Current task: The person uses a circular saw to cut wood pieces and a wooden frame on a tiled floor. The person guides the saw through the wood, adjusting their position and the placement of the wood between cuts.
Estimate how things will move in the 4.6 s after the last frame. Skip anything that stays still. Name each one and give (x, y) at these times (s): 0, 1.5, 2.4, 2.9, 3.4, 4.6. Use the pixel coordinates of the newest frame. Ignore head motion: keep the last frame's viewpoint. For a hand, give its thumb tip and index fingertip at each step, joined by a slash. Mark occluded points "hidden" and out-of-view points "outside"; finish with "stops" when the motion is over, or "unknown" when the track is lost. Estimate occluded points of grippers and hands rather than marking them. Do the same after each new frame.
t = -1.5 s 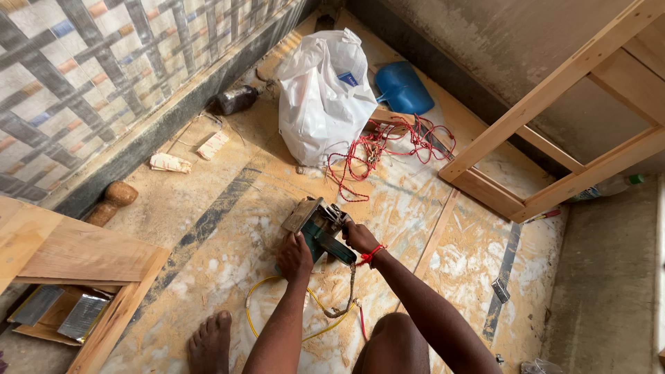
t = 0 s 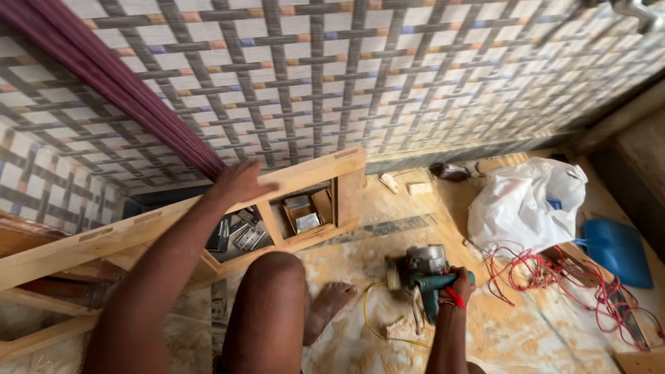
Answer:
teal and silver circular saw: (424, 278) (364, 197) (362, 172) (364, 163) (367, 161) (357, 171)
wooden door frame with mortises: (192, 239) (195, 224) (202, 216) (206, 217) stops
left hand: (284, 190)/(261, 160) (305, 197)/(285, 176) (311, 191)/(289, 167) (315, 191)/(293, 169) (318, 192)/(296, 172) (318, 195)/(299, 173)
right hand: (462, 267)/(463, 270) (378, 148)/(377, 135) (366, 124)/(366, 113) (367, 114)/(368, 106) (370, 112)/(371, 103) (360, 122)/(360, 114)

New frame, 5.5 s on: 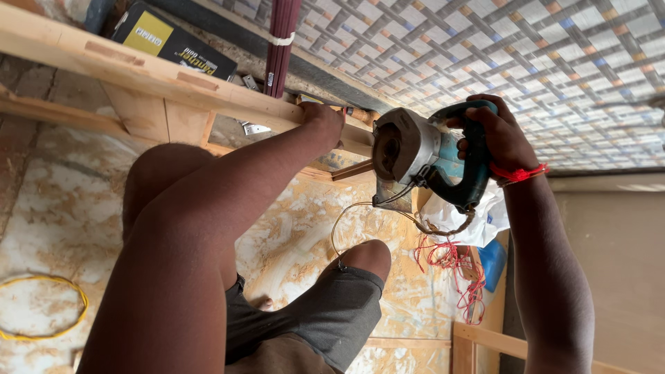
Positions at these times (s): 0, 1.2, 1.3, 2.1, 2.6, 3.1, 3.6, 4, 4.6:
teal and silver circular saw: (426, 156) (413, 251) (409, 257) (386, 314) (405, 315) (398, 314) stops
wooden door frame with mortises: (177, 101) (227, 143) (224, 146) (289, 208) stops
left hand: (340, 151)/(330, 114) (327, 158)/(309, 126) (328, 160)/(310, 130) (406, 342)/(401, 337) (432, 339)/(419, 330) (426, 333)/(412, 329) stops
right hand: (473, 111)/(470, 99) (440, 279)/(435, 276) (435, 285)/(432, 276) (395, 341)/(381, 338) (420, 336)/(412, 347) (409, 337)/(409, 347) (417, 341)/(409, 345) (418, 339)/(416, 341) (426, 329)/(404, 344)

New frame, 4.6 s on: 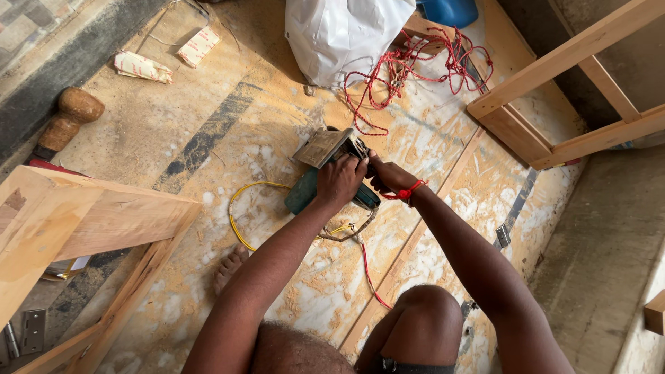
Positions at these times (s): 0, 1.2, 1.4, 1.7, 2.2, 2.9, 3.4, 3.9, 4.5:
teal and silver circular saw: (331, 168) (330, 169) (330, 168) (329, 168) (327, 169) (328, 170) (323, 169) (343, 164) (298, 136)
wooden door frame with mortises: (83, 234) (83, 234) (83, 234) (83, 234) (83, 234) (83, 234) (83, 234) (83, 234) outside
left hand: (364, 164)/(353, 172) (364, 163)/(352, 171) (363, 161)/(352, 170) (363, 162)/(351, 171) (361, 160)/(349, 170) (361, 163)/(349, 172) (352, 162)/(340, 173) (267, 204)/(262, 204) (9, 254)/outside
right hand: (373, 152)/(369, 182) (370, 151)/(368, 182) (370, 150)/(367, 181) (369, 159)/(376, 177) (374, 163)/(368, 183) (374, 164)/(369, 183) (366, 160)/(364, 174) (359, 169)/(354, 171) (325, 107)/(328, 102)

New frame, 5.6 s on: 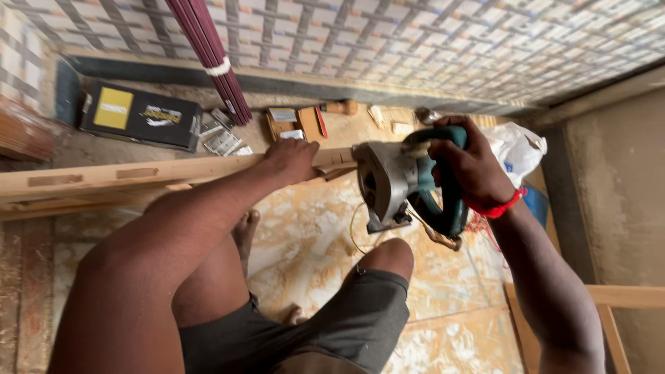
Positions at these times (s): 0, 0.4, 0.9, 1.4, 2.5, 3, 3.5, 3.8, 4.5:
teal and silver circular saw: (407, 182) (405, 176) (404, 167) (425, 165) (418, 141) (416, 135) (420, 138) (419, 140) (417, 147)
wooden door frame with mortises: (151, 181) (155, 181) (155, 180) (158, 169) (161, 165) (153, 166) stops
left hand: (322, 181)/(310, 160) (321, 177)/(310, 158) (323, 180)/(312, 161) (321, 161)/(314, 141) (319, 162)/(305, 142) stops
right hand: (434, 148)/(437, 132) (437, 134)/(436, 117) (434, 124)/(435, 107) (462, 117)/(461, 102) (447, 88)/(444, 74) (444, 87)/(441, 71) (449, 93)/(447, 78) (446, 93)/(445, 77) (444, 100)/(442, 85)

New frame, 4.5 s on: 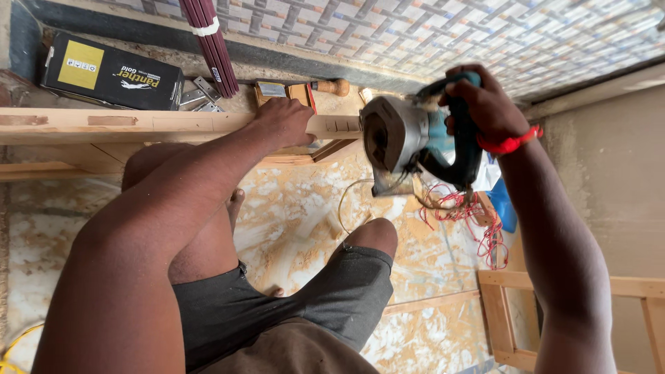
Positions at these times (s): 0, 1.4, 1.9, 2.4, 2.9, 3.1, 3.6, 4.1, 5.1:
teal and silver circular saw: (419, 133) (405, 141) (387, 133) (387, 128) (385, 123) (385, 123) (385, 129) (385, 131) (386, 125)
right hand: (451, 86)/(449, 71) (441, 98)/(439, 82) (421, 86)/(419, 71) (420, 81)/(418, 66) (416, 74)/(415, 59) (417, 74)/(415, 60) (416, 83)/(414, 69) (418, 83)/(416, 68) (418, 77)/(416, 62)

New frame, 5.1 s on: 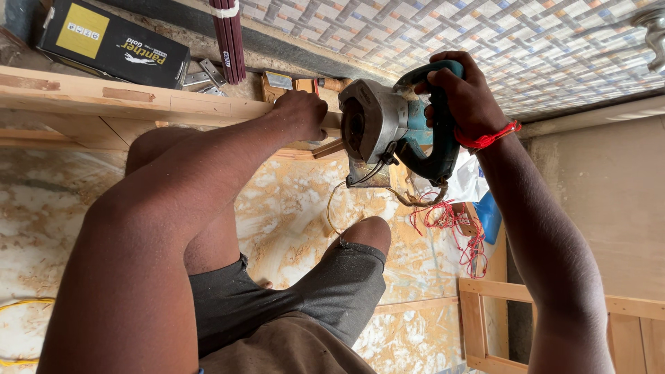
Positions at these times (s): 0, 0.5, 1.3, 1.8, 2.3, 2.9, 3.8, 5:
teal and silver circular saw: (398, 123) (400, 123) (515, 209) (443, 281) (435, 244) (394, 220) (387, 220) (386, 222)
wooden door frame with mortises: (142, 110) (141, 111) (161, 136) (137, 157) (196, 172) (176, 190) (174, 183) (177, 179)
left hand: (321, 139)/(307, 121) (322, 137)/(308, 119) (289, 159)/(284, 142) (275, 196)/(270, 169) (238, 227)/(243, 171) (214, 245)/(219, 194) stops
right hand: (435, 75)/(433, 60) (436, 77)/(436, 62) (568, 179)/(553, 170) (484, 288)/(476, 285) (484, 276)/(462, 263) (437, 247)/(420, 248) (431, 253)/(414, 253) (429, 257)/(412, 258)

